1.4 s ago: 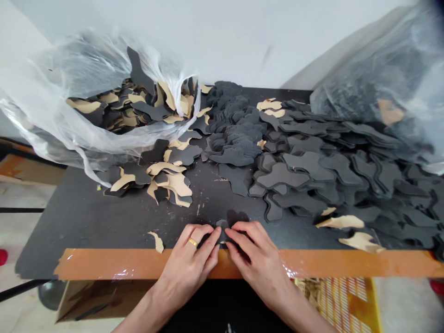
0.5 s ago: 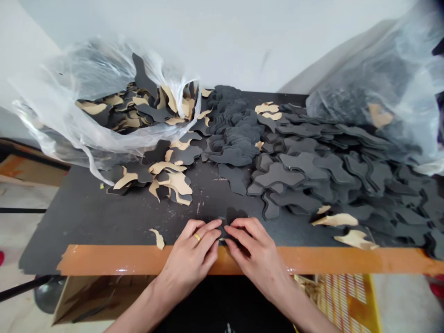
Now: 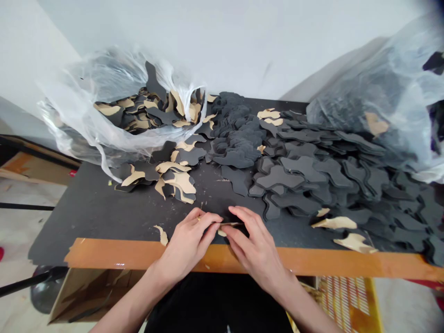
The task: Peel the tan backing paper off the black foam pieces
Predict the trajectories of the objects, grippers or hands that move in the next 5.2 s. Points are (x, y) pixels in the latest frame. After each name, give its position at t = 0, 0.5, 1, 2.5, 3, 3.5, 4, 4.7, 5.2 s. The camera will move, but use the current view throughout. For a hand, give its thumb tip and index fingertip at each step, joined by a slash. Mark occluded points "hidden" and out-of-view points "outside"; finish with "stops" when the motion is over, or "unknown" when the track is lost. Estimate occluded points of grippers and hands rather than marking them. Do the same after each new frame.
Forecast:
black foam piece: (226, 224) (220, 228) (224, 232) (224, 228) (222, 230) (224, 230) (230, 232) hidden hidden
tan backing paper: (222, 233) (219, 241) (230, 281) stops
dark blue-grey cut-out piece: (237, 180) (237, 180) (237, 180) (237, 180) (237, 180) (237, 180) (237, 180) (231, 190) (214, 234)
left hand: (216, 225)/(223, 222) (215, 233)/(224, 221) (212, 237)/(222, 230) (204, 237)/(218, 238) (201, 242)/(213, 238) (213, 237)/(219, 225) (219, 230)/(230, 217) (178, 171)/(179, 165) (176, 171)/(185, 162)
right hand: (234, 233)/(224, 229) (240, 248)/(232, 255) (245, 240)/(235, 233) (242, 245)/(232, 238) (245, 249)/(232, 238) (242, 242)/(236, 244) (255, 239)/(235, 237) (227, 210)/(223, 194) (230, 239)/(214, 235)

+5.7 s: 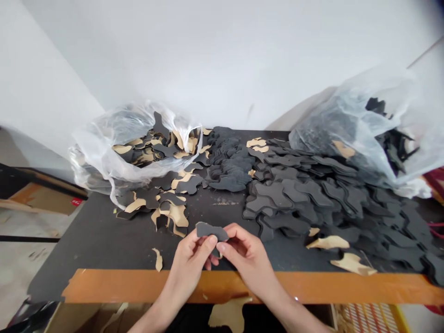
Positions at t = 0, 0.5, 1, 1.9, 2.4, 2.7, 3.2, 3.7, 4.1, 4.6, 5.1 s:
black foam piece: (212, 232) (222, 249) (221, 273) (221, 274) (227, 271) (227, 272) (218, 278) (221, 287) (220, 261) (220, 252) (218, 248)
tan backing paper: (220, 250) hidden hidden (230, 270) (230, 270) (230, 271) (220, 271) (216, 283) hidden hidden hidden
left hand: (217, 235)/(218, 244) (218, 246)/(219, 247) (219, 262)/(218, 268) (218, 267)/(219, 273) (221, 269)/(224, 276) (217, 271)/(219, 281) (215, 268)/(217, 271) (211, 267)/(215, 266) (206, 265)/(209, 267) (210, 264)/(217, 253) (209, 261)/(217, 248)
right hand: (218, 245)/(222, 248) (225, 245)/(227, 254) (227, 262)/(230, 270) (235, 261)/(226, 268) (234, 264)/(226, 271) (234, 265)/(227, 271) (238, 274)/(220, 273) (238, 281)/(224, 289) (228, 258)/(230, 245) (226, 251)/(227, 250) (228, 255)/(221, 248)

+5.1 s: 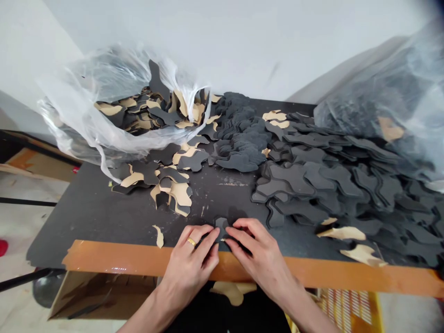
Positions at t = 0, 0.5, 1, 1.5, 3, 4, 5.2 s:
tan backing paper: hidden (223, 240) (223, 240) (223, 240) (223, 240) (223, 239) (242, 310)
left hand: (212, 242)/(221, 231) (213, 243)/(221, 230) (213, 243)/(220, 230) (212, 243)/(221, 231) (212, 242)/(224, 235) (199, 248)/(212, 215) (213, 241)/(220, 222)
right hand: (233, 238)/(226, 230) (234, 238)/(223, 227) (235, 237)/(223, 226) (234, 237)/(222, 226) (242, 238)/(232, 236) (240, 237)/(232, 236) (243, 324)/(261, 314)

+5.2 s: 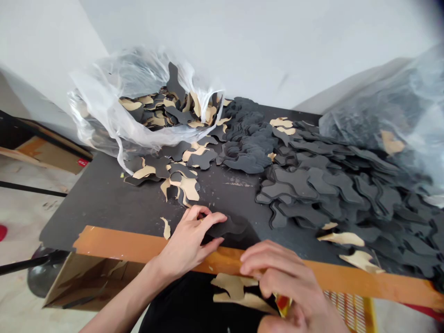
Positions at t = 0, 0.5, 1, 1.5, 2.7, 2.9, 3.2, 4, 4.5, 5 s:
black foam piece: (228, 228) (227, 228) (228, 228) (228, 229) (229, 235) (234, 238) (303, 160) hidden hidden hidden
tan backing paper: (244, 301) (240, 286) stops
dark blue-grey cut-out piece: hidden hidden hidden hidden hidden hidden (246, 163) (241, 159) (224, 234) (225, 234)
black foam piece: hidden hidden hidden hidden hidden hidden hidden hidden (171, 167) (213, 193)
left hand: (218, 236)/(226, 218) (212, 233)/(222, 235) (212, 233)/(220, 237) (211, 238)/(221, 238) (212, 237)/(218, 239) (216, 239)/(223, 246) (199, 214)/(208, 214) (185, 174)/(186, 167) (175, 170)/(175, 159) (204, 197)/(211, 179)
right hand: (248, 310)/(265, 301) (248, 236)/(235, 234) (245, 241)/(234, 236) (245, 242)/(234, 236) (242, 237)/(244, 242) (250, 236)/(246, 248) (318, 185)/(321, 173) (251, 164)/(251, 166) (233, 224)/(228, 221) (231, 221)/(234, 199)

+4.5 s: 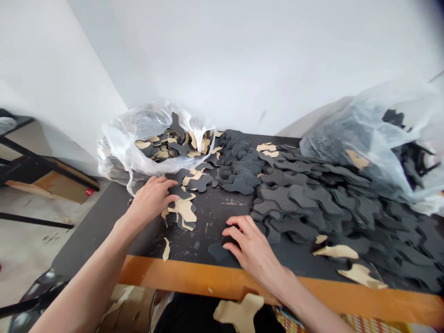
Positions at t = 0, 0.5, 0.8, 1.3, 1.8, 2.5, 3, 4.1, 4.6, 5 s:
black foam piece: (173, 191) (207, 211) (222, 237) (222, 251) (223, 256) (229, 256) (226, 271) (231, 283) (230, 253) (230, 246)
left hand: (177, 194)/(177, 184) (200, 215)/(204, 199) (215, 237)/(218, 228) (221, 246)/(221, 253) (218, 254)/(219, 260) (222, 248)/(226, 256) (217, 265)/(221, 274) (228, 269)/(229, 276) (225, 265)/(229, 260) (222, 256)/(231, 250)
right hand: (230, 242)/(224, 239) (223, 236)/(226, 216) (226, 234)/(225, 234) (227, 246)/(227, 245) (227, 250)/(227, 250) (234, 253)/(233, 254) (234, 266)/(230, 269) (246, 274)/(239, 285) (237, 248)/(237, 249) (236, 245)/(233, 239)

